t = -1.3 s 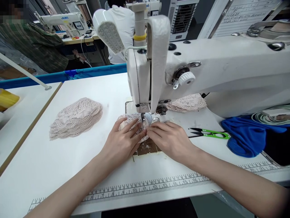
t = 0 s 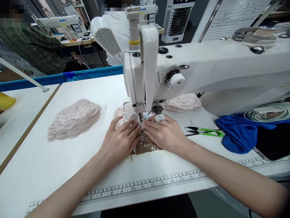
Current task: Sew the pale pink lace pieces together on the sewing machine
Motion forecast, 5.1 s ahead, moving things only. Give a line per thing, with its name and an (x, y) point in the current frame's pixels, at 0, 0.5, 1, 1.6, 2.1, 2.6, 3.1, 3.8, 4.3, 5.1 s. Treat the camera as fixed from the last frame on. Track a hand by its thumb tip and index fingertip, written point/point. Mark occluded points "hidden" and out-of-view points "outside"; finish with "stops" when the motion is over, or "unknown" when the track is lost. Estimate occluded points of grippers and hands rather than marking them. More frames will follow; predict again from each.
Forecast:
pale pink lace piece: (129, 117) (128, 114) (128, 112) (145, 133) (156, 120) (156, 120) (154, 122) (157, 116) stops
left hand: (139, 135)/(143, 127) (139, 131)/(142, 124) (137, 130)/(139, 121) (132, 129)/(140, 125) (134, 133)/(145, 128) (134, 136)/(143, 130) (137, 132)/(143, 129) (136, 133)/(145, 129) (139, 135)/(144, 130) (139, 132)/(143, 127)
right hand: (146, 128)/(143, 124) (146, 127)/(143, 122) (146, 127)/(143, 122) (146, 135)/(144, 134) (145, 125)/(145, 118) (145, 128)/(144, 117) (154, 136)/(144, 123) (151, 130)/(147, 133) (152, 130)/(147, 133) (152, 128)/(146, 131)

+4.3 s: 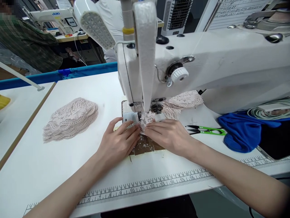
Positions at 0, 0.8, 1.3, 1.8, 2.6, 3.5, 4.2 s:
pale pink lace piece: (157, 116) (155, 116) (157, 115) (158, 114) (156, 113) (150, 161) (99, 177)
left hand: (138, 135)/(143, 130) (137, 132)/(142, 127) (137, 132)/(141, 126) (137, 131)/(140, 126) (137, 127)/(138, 119) (132, 135)/(138, 139) (87, 183)/(94, 174)
right hand: (152, 129)/(147, 133) (152, 128)/(145, 130) (146, 131)/(144, 130) (145, 132)/(143, 126) (144, 128)/(143, 122) (152, 151)/(145, 139) (122, 149)/(98, 158)

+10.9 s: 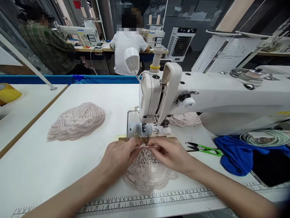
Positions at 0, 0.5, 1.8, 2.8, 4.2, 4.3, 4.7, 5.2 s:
pale pink lace piece: (147, 168) (148, 172) (150, 174) (149, 183) (152, 158) (151, 157) (151, 153) (152, 152)
left hand: (140, 146)/(138, 147) (138, 150)/(139, 155) (141, 157)/(144, 158) (145, 163)/(152, 155) (147, 151)/(149, 139) (147, 150)/(149, 138) (147, 147)/(148, 135) (147, 146)/(148, 134)
right hand: (151, 147)/(148, 148) (153, 154)/(149, 153) (153, 153)/(150, 154) (156, 169)/(158, 171) (153, 139)/(149, 135) (151, 141)/(148, 135) (150, 138)/(149, 135) (150, 138)/(150, 136)

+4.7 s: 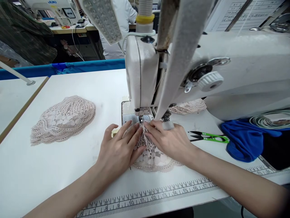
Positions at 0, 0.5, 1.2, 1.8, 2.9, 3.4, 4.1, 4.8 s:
pale pink lace piece: (150, 148) (151, 147) (150, 144) (144, 135) (145, 137) (143, 133) (142, 127) (145, 126)
left hand: (144, 142)/(145, 128) (144, 142)/(145, 127) (142, 140)/(145, 127) (134, 148)/(134, 152) (141, 147)/(145, 142) (140, 146)/(148, 138) (138, 135)/(145, 127) (136, 132)/(136, 135)
right hand: (148, 131)/(148, 127) (148, 131)/(148, 128) (151, 130)/(148, 125) (159, 139)/(160, 142) (157, 139)/(152, 143) (155, 138)/(150, 140) (154, 128)/(150, 131) (156, 125)/(150, 126)

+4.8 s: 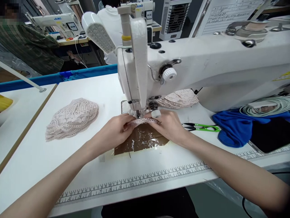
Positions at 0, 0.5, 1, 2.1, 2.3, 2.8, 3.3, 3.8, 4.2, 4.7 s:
pale pink lace piece: (141, 119) (142, 119) (140, 124) (137, 117) (137, 116) (136, 113) (135, 111) (136, 110) (132, 117) (140, 135)
left hand: (134, 124)/(134, 128) (138, 123)/(131, 135) (137, 136)/(144, 131) (137, 132)/(142, 126) (137, 132)/(141, 127) (136, 129)/(140, 123) (136, 126)/(140, 120) (136, 126)/(140, 118) (136, 128)/(134, 127) (135, 128)/(140, 122)
right hand: (151, 118)/(146, 120) (150, 122)/(145, 121) (152, 129)/(145, 131) (148, 124)/(144, 127) (148, 125)/(144, 127) (149, 122)/(143, 124) (148, 118)/(145, 121) (149, 118)/(145, 120) (152, 120)/(143, 120) (149, 125)/(142, 124)

